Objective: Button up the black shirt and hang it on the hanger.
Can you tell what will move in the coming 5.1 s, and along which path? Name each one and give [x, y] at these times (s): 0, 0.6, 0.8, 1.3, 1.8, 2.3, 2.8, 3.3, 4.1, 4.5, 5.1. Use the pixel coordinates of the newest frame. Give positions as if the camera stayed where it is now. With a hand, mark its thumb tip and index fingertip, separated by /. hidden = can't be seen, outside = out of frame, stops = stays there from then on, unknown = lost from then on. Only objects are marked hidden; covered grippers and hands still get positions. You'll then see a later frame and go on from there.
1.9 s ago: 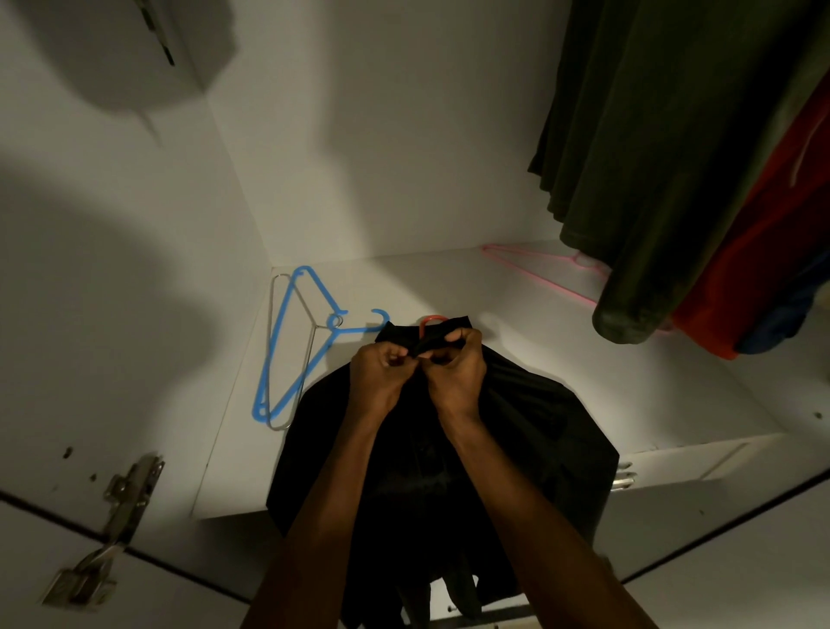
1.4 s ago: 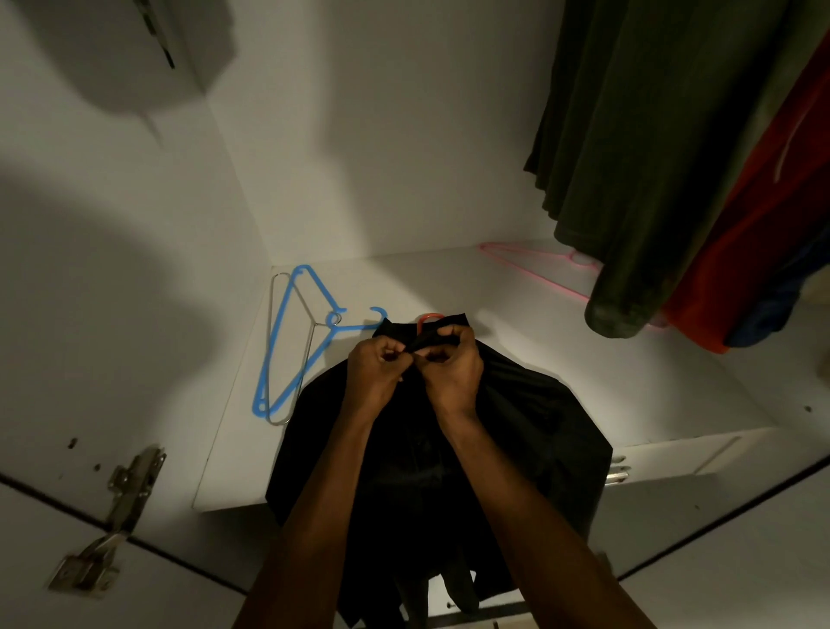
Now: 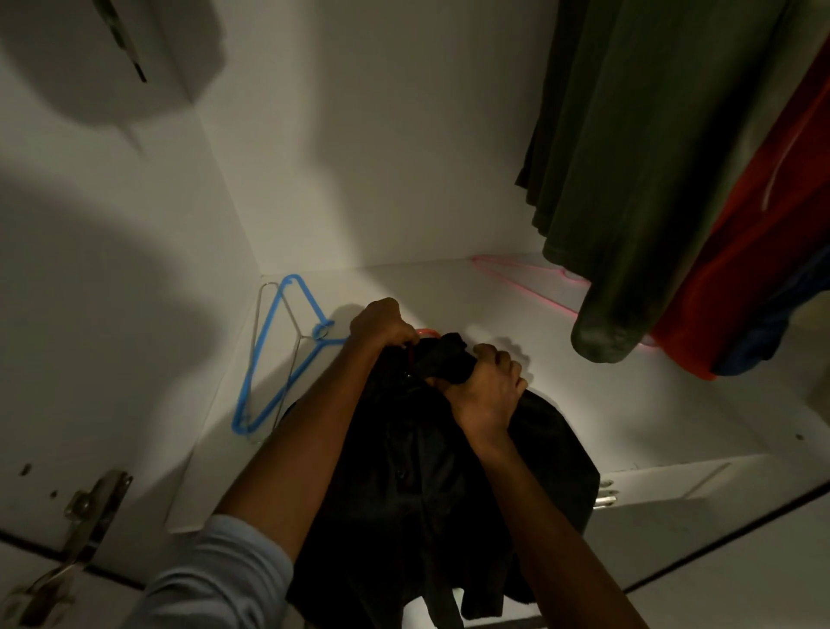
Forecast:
black shirt: [421, 480] [427, 506] [409, 572] outside outside outside outside [576, 575] outside outside outside
orange plastic hanger: [418, 340] [399, 348] [407, 387] [433, 453] [559, 502] [742, 594] [424, 247] hidden hidden hidden hidden
left hand: [418, 346]/[395, 330] [413, 295]/[407, 288] [428, 315]/[420, 300] [422, 424]/[375, 363] [589, 350]/[532, 337] [649, 355]/[592, 313] [459, 82]/[423, 84] [327, 208]/[337, 153] outside unknown
right hand: [430, 376]/[475, 353] [463, 405]/[492, 393] [485, 418]/[489, 396] [543, 435]/[540, 398] [601, 425]/[607, 376] [622, 455]/[630, 430] [705, 349]/[677, 349] outside unknown

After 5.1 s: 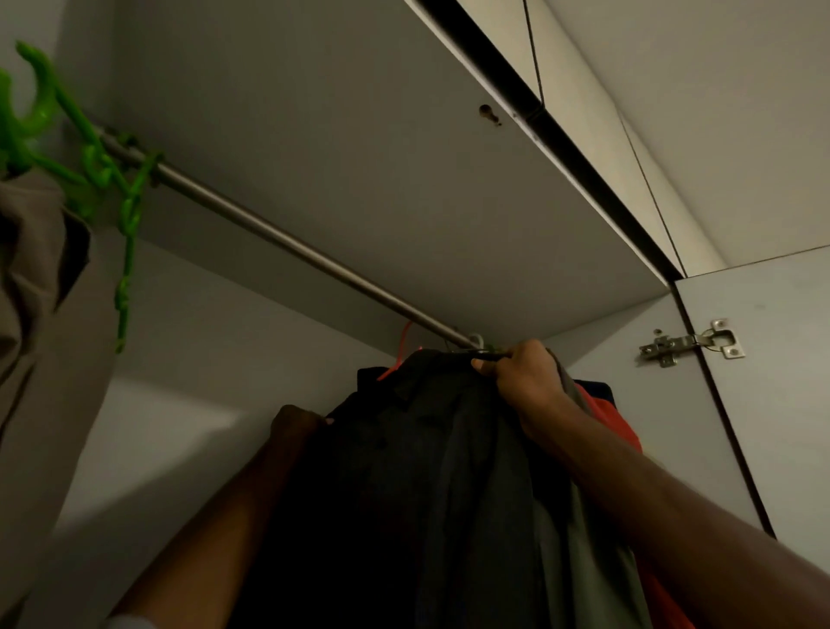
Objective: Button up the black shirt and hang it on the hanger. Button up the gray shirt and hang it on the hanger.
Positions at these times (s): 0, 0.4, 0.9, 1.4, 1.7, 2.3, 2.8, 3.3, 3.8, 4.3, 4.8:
black shirt: [402, 506] [417, 505] [432, 543] outside outside hidden hidden hidden hidden hidden hidden
orange plastic hanger: [398, 361] [420, 364] [424, 361] [470, 353] [503, 341] [503, 341] hidden hidden hidden hidden hidden
left hand: [332, 426]/[323, 427] [360, 413]/[332, 423] [362, 424]/[344, 432] [371, 512]/[357, 493] [335, 614]/[324, 574] unknown
right hand: [472, 359]/[483, 372] [492, 380]/[494, 394] [494, 387]/[506, 393] [524, 451]/[537, 380] [519, 518]/[535, 437] unknown

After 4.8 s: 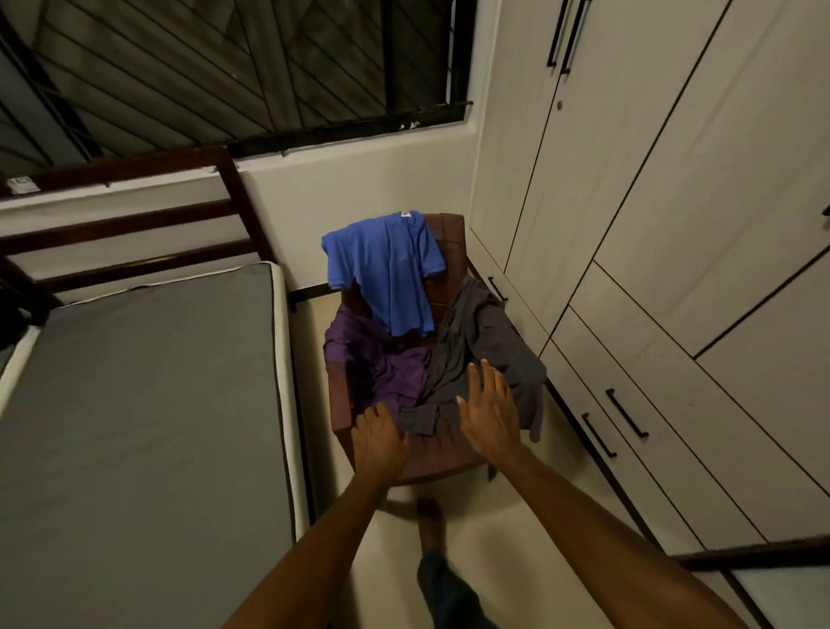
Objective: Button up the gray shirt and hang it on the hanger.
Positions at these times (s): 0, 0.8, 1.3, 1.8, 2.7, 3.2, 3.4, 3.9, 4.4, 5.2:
gray hooded shirt: [477, 350] [465, 383] [469, 379] [491, 343] [566, 400] [672, 485] [793, 566] outside outside outside
left hand: [404, 428]/[387, 410] [440, 309]/[426, 306] [439, 293]/[434, 295] [480, 274]/[479, 244] [598, 243]/[574, 302] outside outside unknown
right hand: [458, 401]/[476, 371] [463, 293]/[480, 279] [481, 288]/[477, 280] [521, 261]/[516, 251] [654, 295]/[678, 243] outside outside unknown

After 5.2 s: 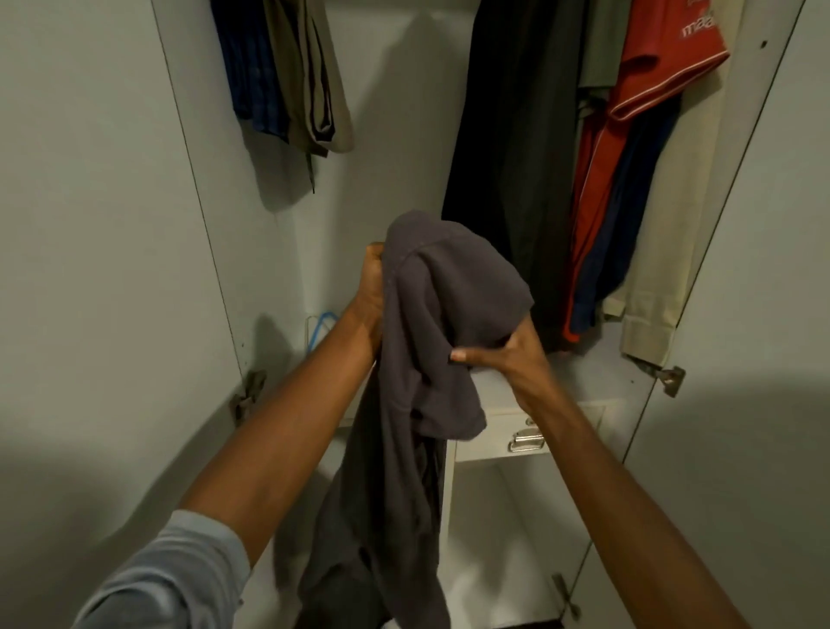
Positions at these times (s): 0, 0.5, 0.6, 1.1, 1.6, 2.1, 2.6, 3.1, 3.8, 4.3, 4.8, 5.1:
gray hooded shirt: [415, 402] [418, 391] [428, 387] [465, 386] [437, 417] [427, 367] [427, 402] [428, 403] [422, 408] [420, 409] [422, 413] [420, 405]
pink plastic hanger: [462, 314] [462, 314] [462, 314] [462, 314] [462, 314] [462, 314] [462, 314] [470, 327] [393, 342] [391, 351] [422, 307] [422, 287]
left hand: [401, 245]/[419, 248] [381, 241]/[392, 247] [383, 247]/[390, 257] [436, 355]/[436, 336] [408, 319]/[423, 331] [384, 265]/[389, 282] [370, 333]/[359, 323] [398, 335]/[387, 342] [381, 335]/[379, 340] [382, 335]/[381, 342] [363, 325]/[363, 338] [367, 340]/[352, 320]
right hand: [450, 365]/[487, 299] [441, 323]/[449, 285] [450, 294]/[452, 271] [450, 260]/[444, 260] [477, 337]/[471, 317] [457, 263]/[459, 245] [465, 335]/[468, 329] [463, 344]/[480, 348] [393, 342]/[390, 340] [411, 336]/[411, 332] [423, 301]/[410, 295] [427, 268]/[431, 263]

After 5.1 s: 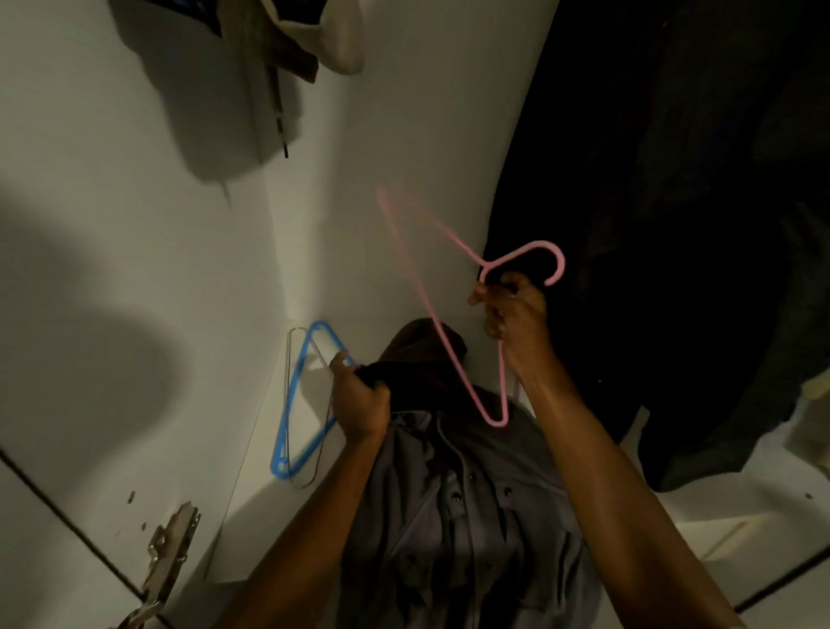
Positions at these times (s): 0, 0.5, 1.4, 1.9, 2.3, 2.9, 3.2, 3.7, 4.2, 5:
gray hooded shirt: [460, 499] [456, 484] [460, 478] [464, 467] [467, 460] [489, 475] [491, 488] [479, 484] [477, 469] [471, 483]
pink plastic hanger: [460, 301] [467, 258] [437, 322] [442, 340] [474, 338] [471, 360] [468, 364] [483, 352] [497, 335] [488, 372]
left hand: [378, 387]/[355, 353] [435, 363]/[420, 326] [376, 308]/[368, 319] [339, 262]/[333, 272] [340, 241]/[338, 255] [395, 308]/[377, 317] [431, 379]/[399, 394] [375, 339]/[378, 353] [356, 305]/[366, 321] [379, 340]/[376, 347]
right hand: [483, 288]/[490, 281] [495, 262]/[477, 258] [452, 303]/[442, 313] [462, 337]/[468, 349] [491, 361]/[498, 367] [480, 378]/[493, 384] [474, 381]/[488, 391] [484, 361]/[506, 378] [499, 354]/[520, 374] [485, 391]/[506, 400]

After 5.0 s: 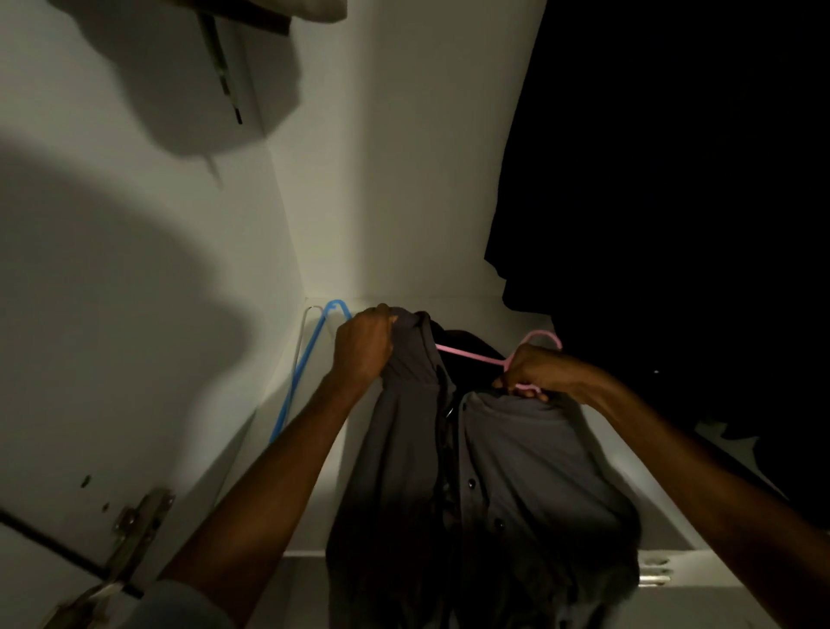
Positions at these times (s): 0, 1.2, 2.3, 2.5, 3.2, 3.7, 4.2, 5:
gray hooded shirt: [473, 480] [486, 523] [487, 533] [488, 527] [482, 525] [457, 507] [459, 530] [449, 558]
pink plastic hanger: [495, 363] [486, 385] [512, 411] [519, 416] [497, 426] [417, 393] [409, 433] [409, 433]
left hand: [382, 324]/[379, 331] [462, 428]/[450, 413] [371, 324]/[359, 322] [358, 292]/[354, 295] [331, 281]/[319, 287] [370, 242]/[370, 253] [407, 415]/[394, 406] [408, 448]/[401, 461]
right hand: [493, 384]/[513, 394] [483, 379]/[503, 391] [499, 396]/[529, 416] [501, 407]/[537, 425] [482, 411]/[520, 422] [413, 404]/[440, 403] [412, 408]/[444, 378] [466, 451]/[472, 458]

